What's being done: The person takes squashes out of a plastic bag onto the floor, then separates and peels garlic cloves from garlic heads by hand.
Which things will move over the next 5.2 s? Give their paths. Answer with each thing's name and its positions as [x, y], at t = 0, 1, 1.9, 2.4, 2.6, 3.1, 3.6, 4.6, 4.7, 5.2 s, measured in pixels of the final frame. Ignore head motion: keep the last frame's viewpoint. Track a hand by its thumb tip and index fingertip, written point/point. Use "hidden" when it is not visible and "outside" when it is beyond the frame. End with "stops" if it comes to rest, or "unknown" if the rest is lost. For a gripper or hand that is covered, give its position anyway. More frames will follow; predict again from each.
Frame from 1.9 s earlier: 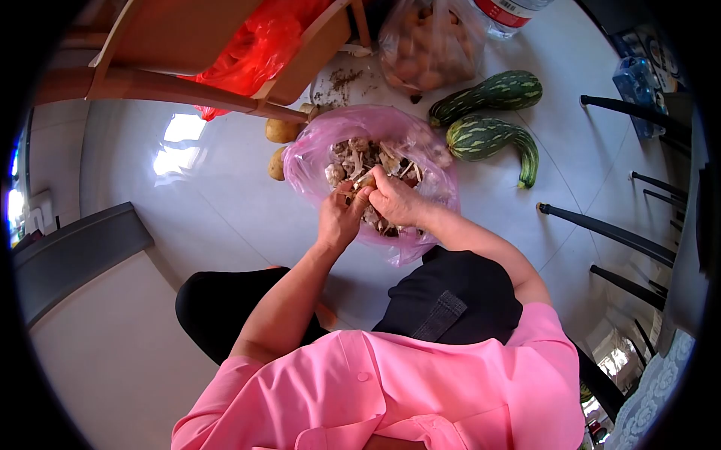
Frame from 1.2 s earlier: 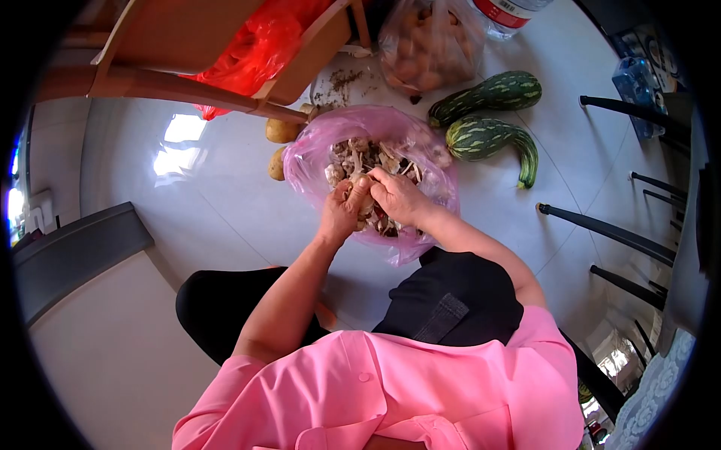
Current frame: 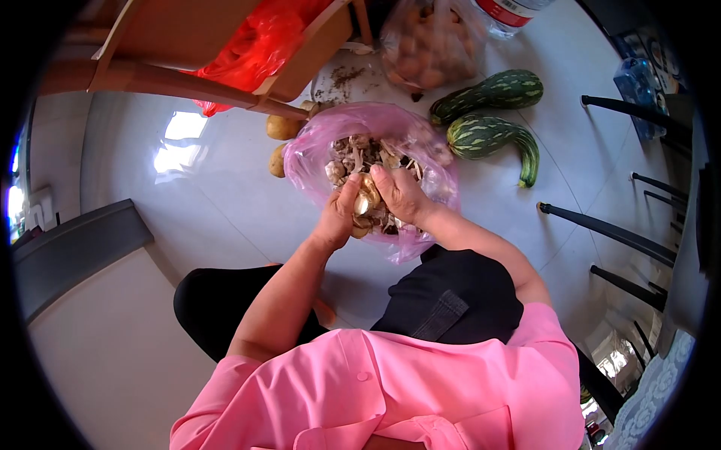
left hand: [355, 175]/[378, 188] [366, 183]/[364, 189] [359, 176]/[375, 194] [344, 170]/[365, 188] [351, 174]/[368, 191] [357, 172]/[370, 176] [370, 180]/[369, 187] [358, 180]/[369, 180] [360, 181]/[373, 183] [357, 180]/[364, 178]
right hand: [371, 174]/[375, 190] [375, 194]/[381, 190] [370, 186]/[378, 192] [377, 174]/[386, 173] [367, 176]/[372, 177] [377, 163]/[366, 153] [374, 195]/[362, 166] [383, 180]/[390, 183] [385, 183]/[389, 184] [370, 183]/[368, 181]

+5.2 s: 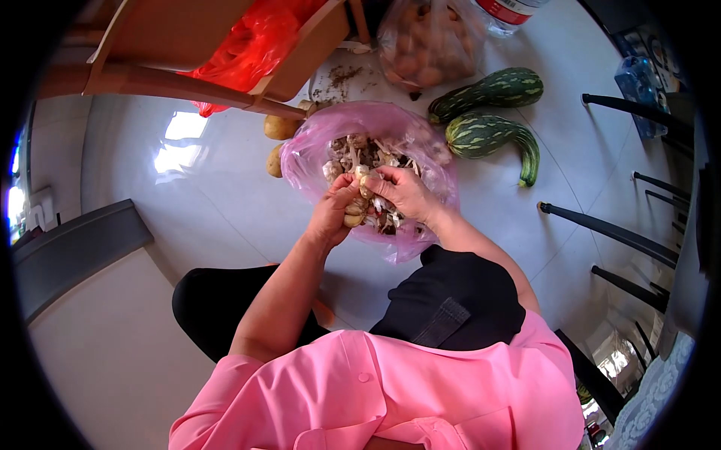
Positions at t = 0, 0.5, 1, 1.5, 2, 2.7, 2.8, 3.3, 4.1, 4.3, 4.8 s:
left hand: [354, 179]/[361, 178] [365, 185]/[366, 181] [379, 204]/[371, 199] [355, 177]/[359, 179] [349, 180]/[357, 179] [363, 184]/[371, 181] [361, 183]/[369, 181] [362, 186]/[372, 185] [361, 191]/[375, 194] [363, 187]/[374, 189] [360, 187]/[368, 187]
right hand: [367, 182]/[365, 181] [372, 177]/[379, 178] [366, 186]/[372, 177] [392, 161]/[377, 165] [388, 166]/[379, 161] [368, 171]/[380, 167] [370, 171]/[379, 171] [384, 165]/[382, 179] [379, 182]/[375, 181] [377, 177]/[376, 176] [382, 175]/[384, 178]

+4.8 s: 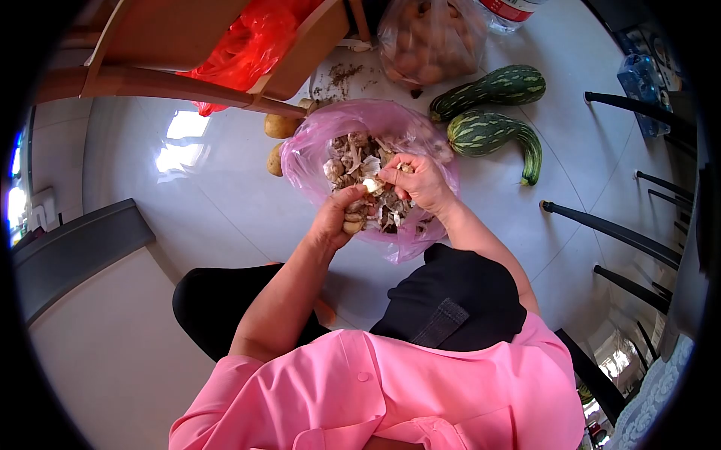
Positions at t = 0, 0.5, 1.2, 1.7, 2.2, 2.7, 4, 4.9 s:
left hand: [360, 186]/[368, 186] [366, 193]/[368, 190] [357, 180]/[362, 178] [364, 188]/[365, 189] [360, 179]/[372, 179] [374, 187]/[374, 188] [367, 189]/[364, 176] [365, 201]/[367, 186]
right hand: [382, 174]/[384, 177] [381, 170]/[388, 174] [366, 191]/[371, 185] [382, 194]/[379, 178] [373, 178]/[367, 175] [379, 174]/[385, 183] [378, 175]/[373, 174] [376, 205]/[384, 191]

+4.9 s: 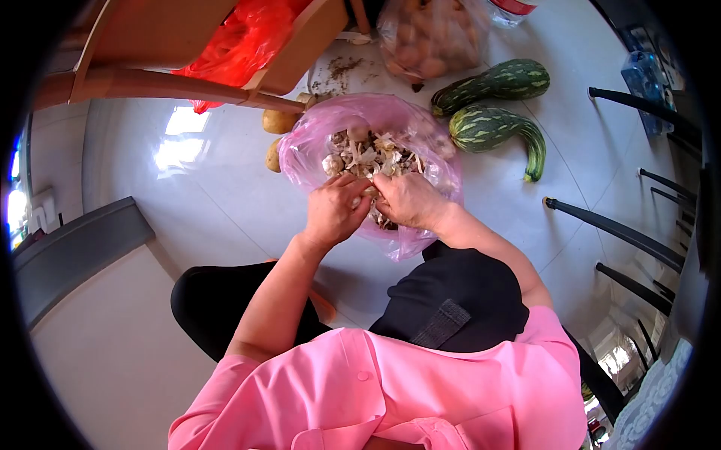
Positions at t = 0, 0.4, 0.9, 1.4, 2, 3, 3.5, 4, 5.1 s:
garlic head and its cloves: [368, 191] [373, 191] [377, 193] [374, 196] [379, 205] [363, 192] [350, 198] [360, 197] [358, 188]
left hand: [365, 199]/[367, 183] [368, 205]/[371, 191] [372, 211]/[379, 195] [367, 208]/[372, 192] [371, 211]/[384, 194] [346, 170]/[363, 176] [331, 170]/[357, 169] [348, 172]/[370, 184] [362, 187]/[364, 177]
right hand: [376, 202]/[385, 188] [381, 207]/[387, 195] [383, 205]/[385, 198] [380, 204]/[379, 196] [385, 212]/[377, 220] [380, 167]/[374, 172] [404, 151]/[386, 173] [370, 188]/[367, 176] [382, 173]/[393, 177]

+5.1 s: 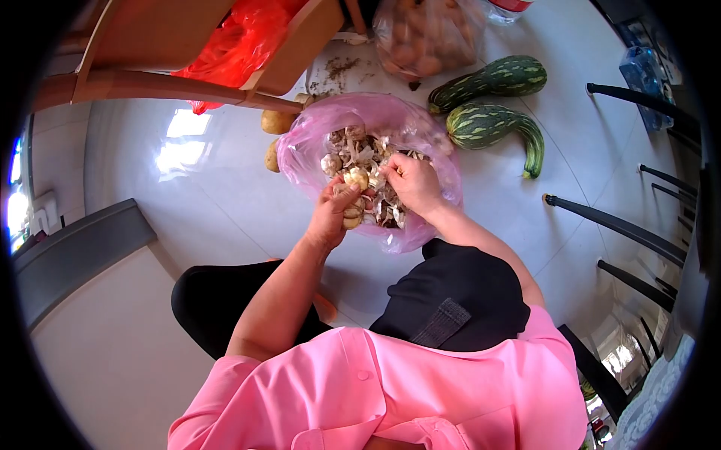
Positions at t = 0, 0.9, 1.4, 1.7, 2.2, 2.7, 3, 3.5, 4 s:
left hand: [358, 184]/[361, 175] [372, 189]/[365, 186] [366, 188]/[366, 181] [361, 186]/[370, 181] [365, 183]/[360, 179] [357, 185]/[367, 181] [352, 181]/[357, 175] [368, 190]/[364, 177] [371, 190]/[365, 182]
right hand: [378, 170]/[390, 175] [363, 180]/[369, 183] [369, 173]/[367, 181] [369, 172]/[367, 183] [364, 181]/[370, 185] [374, 177]/[381, 191] [388, 172]/[395, 174] [366, 187]/[378, 179] [370, 179]/[377, 184]

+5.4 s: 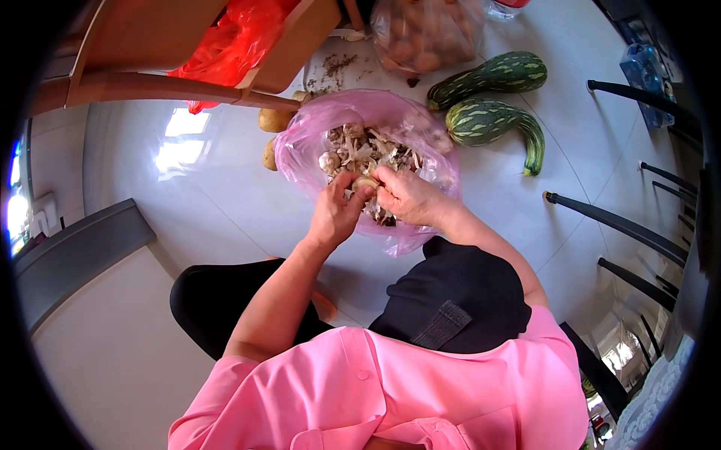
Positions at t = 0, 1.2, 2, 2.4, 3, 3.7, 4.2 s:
left hand: [371, 188]/[362, 183] [367, 195]/[358, 189] [370, 193]/[366, 190] [369, 191]/[361, 182] [340, 174]/[356, 176] [372, 195]/[368, 204] [373, 201]/[375, 208]
right hand: [381, 191]/[375, 179] [375, 198]/[378, 189] [385, 196]/[386, 196] [380, 192]/[381, 193] [389, 172]/[388, 179] [381, 193]/[386, 189] [388, 196]/[381, 200]

